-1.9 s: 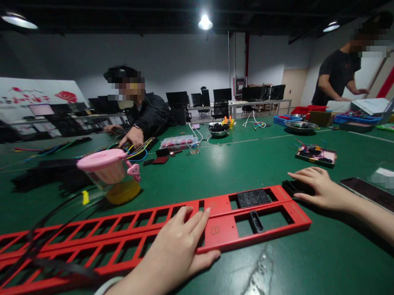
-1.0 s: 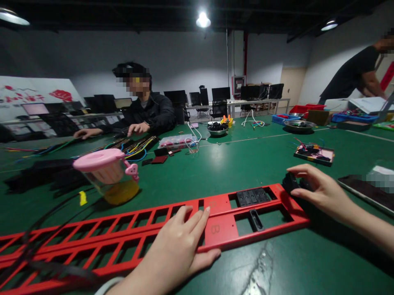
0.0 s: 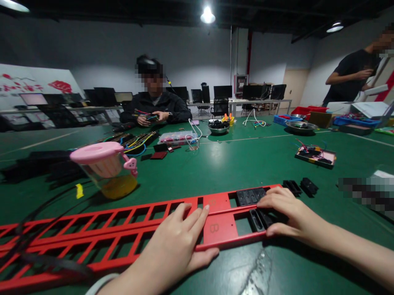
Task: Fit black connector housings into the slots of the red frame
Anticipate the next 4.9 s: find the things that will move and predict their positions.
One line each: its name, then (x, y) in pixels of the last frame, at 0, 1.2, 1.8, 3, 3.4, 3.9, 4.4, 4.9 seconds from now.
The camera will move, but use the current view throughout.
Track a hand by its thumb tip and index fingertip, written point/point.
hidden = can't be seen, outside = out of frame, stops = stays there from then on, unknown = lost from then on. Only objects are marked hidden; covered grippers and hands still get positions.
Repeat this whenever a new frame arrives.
black connector housing: (295, 188) (295, 188) (295, 188) (277, 212) (271, 215) stops
right hand: (267, 239)/(257, 211) (273, 224)/(263, 221) (301, 191)/(289, 178) (281, 225)/(266, 204) (280, 229)/(264, 208) (277, 230)/(264, 211) (282, 225)/(275, 218) (298, 194)/(293, 189)

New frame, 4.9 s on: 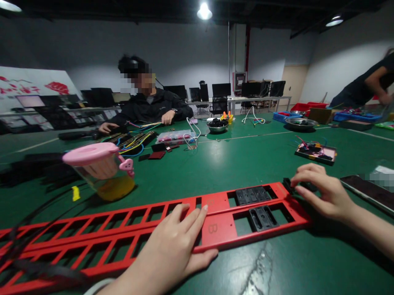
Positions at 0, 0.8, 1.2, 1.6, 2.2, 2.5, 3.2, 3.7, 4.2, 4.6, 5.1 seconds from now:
black connector housing: (308, 184) (309, 183) (285, 205) (279, 211) (277, 213) stops
black connector housing: (289, 186) (289, 185) (289, 185) (289, 185) (289, 185) (289, 185) (289, 185) (289, 185) (289, 185) (289, 185) (286, 207)
right hand: (299, 192)/(293, 187) (310, 189)/(303, 176) (290, 216)/(281, 193) (285, 227)/(271, 203) (283, 228)/(270, 204) (283, 228)/(269, 205) (284, 233)/(268, 203) (299, 187)/(289, 178) (310, 190)/(298, 174) (293, 192)/(284, 178) (293, 218)/(280, 196)

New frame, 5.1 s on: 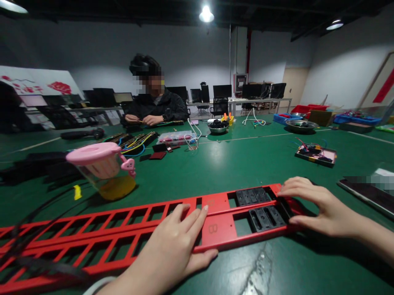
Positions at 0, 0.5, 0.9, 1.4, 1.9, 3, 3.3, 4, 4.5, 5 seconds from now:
black connector housing: (310, 183) (310, 183) (310, 183) (310, 183) (310, 183) (250, 218) (249, 220) (250, 221) (244, 224) (240, 222)
right hand: (292, 219)/(279, 197) (288, 226)/(274, 205) (291, 227)/(277, 207) (291, 224)/(278, 209) (313, 191)/(296, 177) (246, 240)/(239, 208) (248, 247)/(238, 213) (250, 249)/(239, 214) (248, 252)/(238, 214) (250, 235)/(239, 223)

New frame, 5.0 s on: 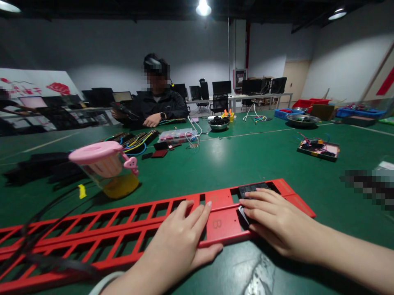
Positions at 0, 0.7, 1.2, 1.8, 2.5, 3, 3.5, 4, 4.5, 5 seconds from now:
black connector housing: (244, 216) (251, 217) stops
right hand: (254, 229)/(243, 217) (253, 237)/(241, 209) (256, 237)/(244, 208) (260, 229)/(244, 211) (258, 226)/(245, 214) (259, 227)/(246, 213) (260, 229)/(247, 218) (260, 227)/(248, 219) (258, 227)/(247, 222) (266, 257)/(244, 217)

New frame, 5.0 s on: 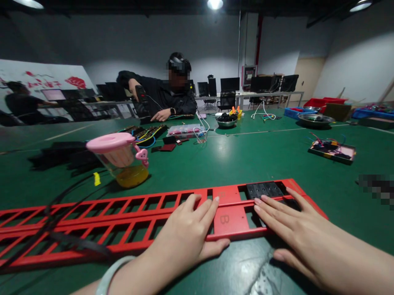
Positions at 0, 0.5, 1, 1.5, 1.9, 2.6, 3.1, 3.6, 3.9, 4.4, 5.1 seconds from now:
black connector housing: (260, 215) (260, 215) (260, 214) (260, 214) (260, 214) (250, 205) (242, 199) (228, 197) (228, 197) (228, 197) hidden
left hand: (223, 239)/(219, 203) (221, 238)/(219, 201) (220, 238)/(218, 201) (222, 238)/(218, 201) (222, 240)/(217, 201) (223, 236)/(218, 200) (223, 235)/(218, 200) (223, 237)/(219, 201) (223, 238)/(219, 200) (223, 239)/(218, 200) (217, 231)/(218, 210)
right hand: (273, 255)/(252, 213) (277, 267)/(254, 212) (286, 206)/(264, 192) (284, 182)/(285, 184) (282, 198)/(290, 195) (256, 216)/(268, 201) (255, 205)/(265, 198) (303, 180)/(307, 180) (296, 179)/(311, 178) (269, 202)/(260, 195) (216, 206)/(215, 203)

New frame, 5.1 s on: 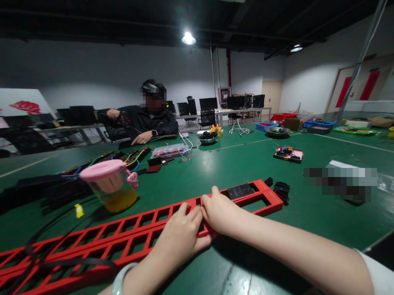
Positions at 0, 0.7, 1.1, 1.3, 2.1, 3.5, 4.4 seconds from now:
row of black connector housings: (240, 191) (240, 191) (240, 191) (240, 191) (236, 195) (250, 179) (253, 181)
left hand: (208, 232)/(207, 214) (212, 234)/(206, 206) (212, 235)/(206, 206) (212, 235)/(206, 206) (212, 235)/(206, 206) (211, 230)/(206, 201) (210, 233)/(205, 205)
right hand: (205, 211)/(205, 209) (273, 181)/(270, 174) (272, 180)/(269, 178) (240, 185)/(247, 179) (228, 195)/(231, 192) (243, 179)/(242, 180) (247, 181)/(240, 181)

